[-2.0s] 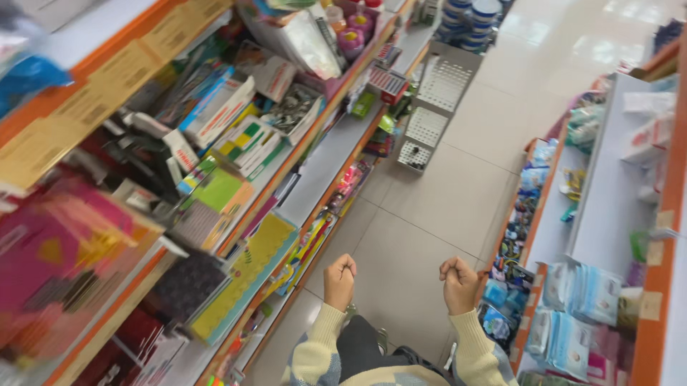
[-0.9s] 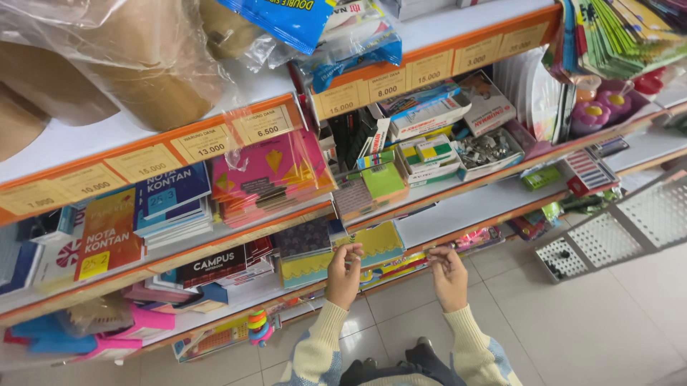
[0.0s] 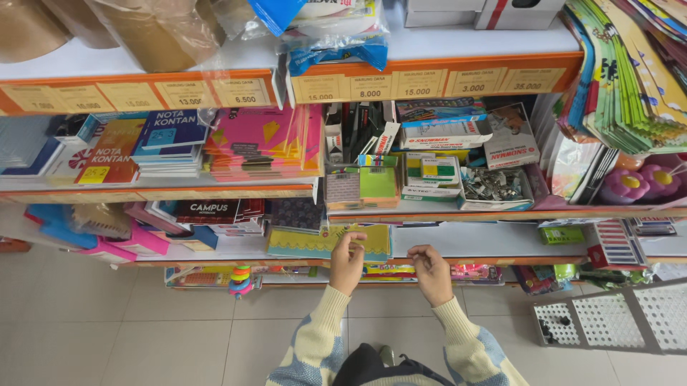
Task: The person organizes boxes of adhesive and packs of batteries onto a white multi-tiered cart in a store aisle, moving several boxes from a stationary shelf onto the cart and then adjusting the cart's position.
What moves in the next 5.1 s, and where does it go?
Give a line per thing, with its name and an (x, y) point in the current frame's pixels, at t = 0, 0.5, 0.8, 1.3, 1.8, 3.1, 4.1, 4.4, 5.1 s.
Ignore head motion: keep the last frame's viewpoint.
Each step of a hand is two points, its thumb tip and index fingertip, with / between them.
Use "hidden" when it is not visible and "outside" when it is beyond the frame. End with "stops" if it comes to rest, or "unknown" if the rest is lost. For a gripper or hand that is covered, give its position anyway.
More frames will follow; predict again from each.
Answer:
left hand: (359, 249)/(366, 238) (417, 283)/(419, 290) (423, 311)/(426, 316) (460, 351)/(461, 362) (489, 357)/(491, 369) outside outside outside outside
right hand: (417, 258)/(409, 251) (488, 334)/(484, 325) outside outside outside outside outside outside outside

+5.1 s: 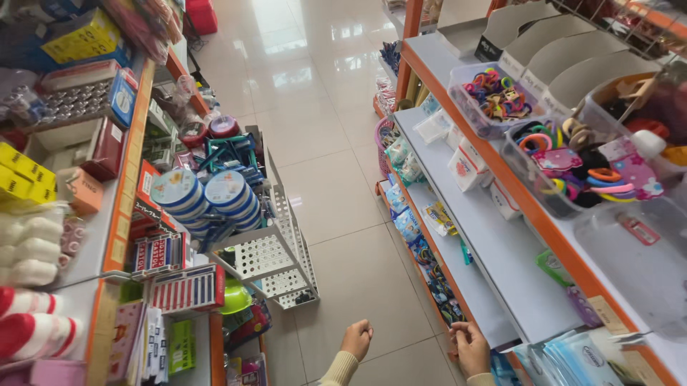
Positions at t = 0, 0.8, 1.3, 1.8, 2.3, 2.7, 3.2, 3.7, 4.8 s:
left hand: (365, 334)/(371, 336) (389, 304)/(396, 304) (369, 269)/(376, 269) (339, 213)/(347, 213) (369, 163)/(379, 162) (388, 120)/(397, 118) (384, 121)/(392, 119) (321, 121)/(325, 119) (232, 81)/(232, 72)
right hand: (459, 329)/(451, 326) (523, 325)/(511, 319) (496, 293)/(485, 288) (450, 241)/(442, 236) (454, 208)/(446, 208) (460, 158)/(453, 158) (429, 133)/(423, 133) (354, 107)/(348, 108) (227, 73)/(224, 78)

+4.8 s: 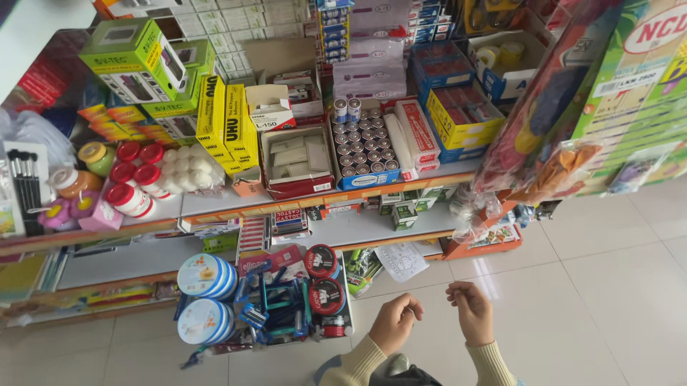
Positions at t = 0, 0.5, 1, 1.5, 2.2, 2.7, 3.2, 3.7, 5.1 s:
blue two-pack of batteries: (347, 110) (347, 110) (347, 110) (347, 110) (346, 110) (346, 108) (359, 104) (385, 109) (380, 223)
left hand: (407, 314)/(420, 315) (393, 256)/(403, 256) (381, 208)/(390, 203) (349, 146)/(346, 131) (375, 164)/(372, 155) (384, 169)/(385, 167) (381, 158)/(383, 163) (378, 174)/(377, 170) (341, 317)/(316, 318)
right hand: (460, 291)/(450, 287) (449, 245)/(441, 244) (420, 188)/(413, 189) (393, 132)/(388, 117) (350, 120)/(343, 102) (351, 120)/(345, 101) (361, 115)/(359, 95) (390, 120)/(391, 99) (390, 231)/(387, 206)

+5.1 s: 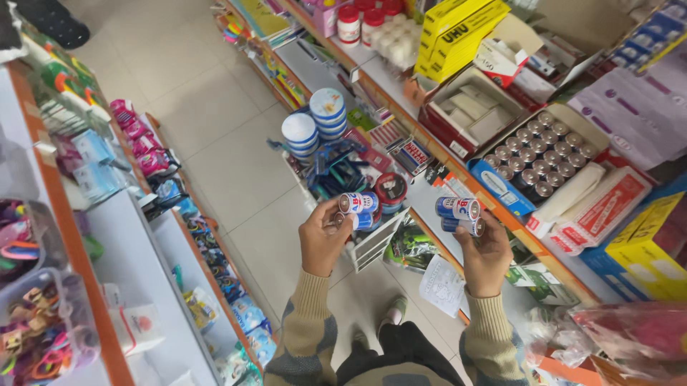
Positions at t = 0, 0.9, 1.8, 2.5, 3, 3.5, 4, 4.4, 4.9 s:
blue two-pack of batteries: (458, 213) (441, 255) (414, 256) (396, 240) (382, 221) (381, 218) (382, 225) stops
blue two-pack of batteries: (360, 209) (363, 266) (369, 262) (368, 244) (365, 236) (365, 231) (368, 212) (363, 189) (361, 191)
left hand: (353, 219)/(342, 200) (362, 279)/(354, 265) (374, 282)/(367, 272) (375, 277)/(367, 268) (374, 272)/(367, 265) (374, 270)/(367, 264) (377, 254)/(365, 247) (373, 229)/(365, 220) (370, 226)/(367, 224)
right hand: (457, 229)/(481, 212) (444, 270)/(458, 251) (414, 264)/(424, 251) (394, 245)/(402, 234) (381, 226)/(386, 216) (379, 222)/(384, 216) (380, 229)/(386, 227) (385, 248)/(384, 245) (372, 242)/(376, 235)

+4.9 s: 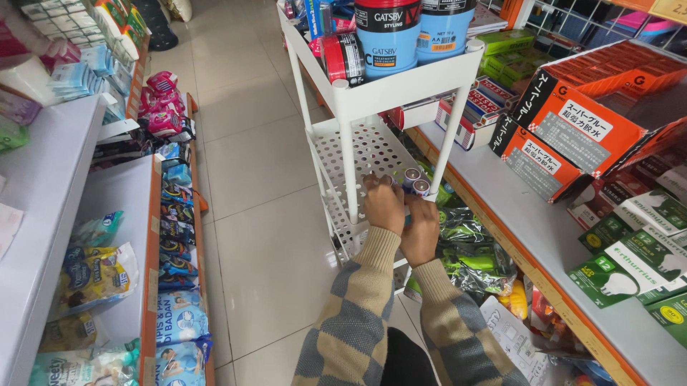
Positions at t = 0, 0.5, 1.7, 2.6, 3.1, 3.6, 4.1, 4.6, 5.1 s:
white multi-tiered cart: (367, 166) (367, 166) (367, 166) (367, 166) (367, 166) (353, 161) (332, 140) (305, 130) (308, 125)
blue two-pack of batteries: (415, 182) (418, 180) (333, 102) stops
blue two-pack of batteries: (391, 184) (400, 186) (405, 188) (329, 114) stops
left hand: (395, 188)/(391, 186) (400, 188)/(396, 177) (404, 198)/(400, 164) (316, 170)/(316, 157) (300, 145)/(294, 131) (292, 113)/(282, 100) (262, 108)/(262, 103) (233, 106)/(230, 104) (234, 102)/(235, 100)
right hand: (393, 210)/(403, 198) (406, 201)/(413, 187) (428, 209)/(444, 190) (424, 218)/(427, 206) (421, 213)/(423, 204) (409, 197)/(410, 192) (387, 169)/(389, 162) (361, 146)/(362, 139) (363, 139)/(363, 130)

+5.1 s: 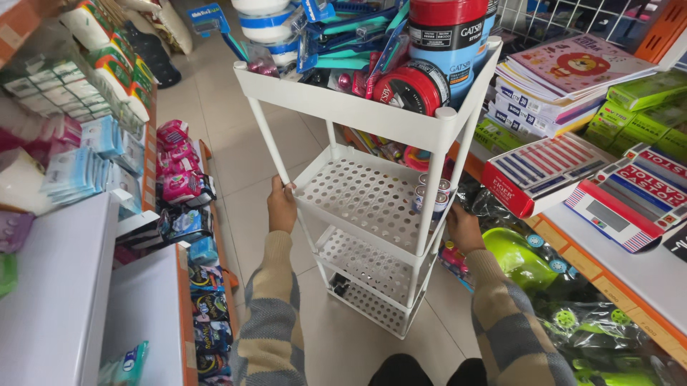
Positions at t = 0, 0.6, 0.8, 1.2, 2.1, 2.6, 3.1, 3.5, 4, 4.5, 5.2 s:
white multi-tiered cart: (370, 195) (368, 200) (366, 200) (366, 203) (354, 180) (353, 180) (357, 182) (363, 185) (356, 182) (360, 187) (358, 190)
blue two-pack of batteries: (436, 184) (436, 184) (436, 184) (436, 184) (436, 184) (436, 184) (436, 184) (436, 184) (436, 184) (394, 138) (399, 140)
blue two-pack of batteries: (430, 199) (430, 199) (430, 199) (430, 199) (430, 199) (430, 199) (430, 199) (430, 199) (430, 199) (403, 149) (406, 152)
left hand: (288, 185)/(288, 182) (285, 191)/(286, 188) (284, 194)/(285, 192) (281, 195)/(282, 193) (274, 204)/(270, 197) (276, 210)/(269, 205) (283, 222)/(274, 215) (295, 228)/(286, 222) (332, 213)/(318, 200) (404, 159)/(388, 143) (406, 157)/(392, 141)
right hand: (446, 211)/(444, 200) (445, 220)/(444, 210) (445, 238)/(447, 220) (407, 297)/(409, 286) (416, 231)/(418, 229) (415, 221)/(418, 218) (418, 209)/(420, 207) (423, 205)/(424, 200) (426, 205)/(428, 201) (433, 207)/(434, 202) (434, 212)/(435, 205)

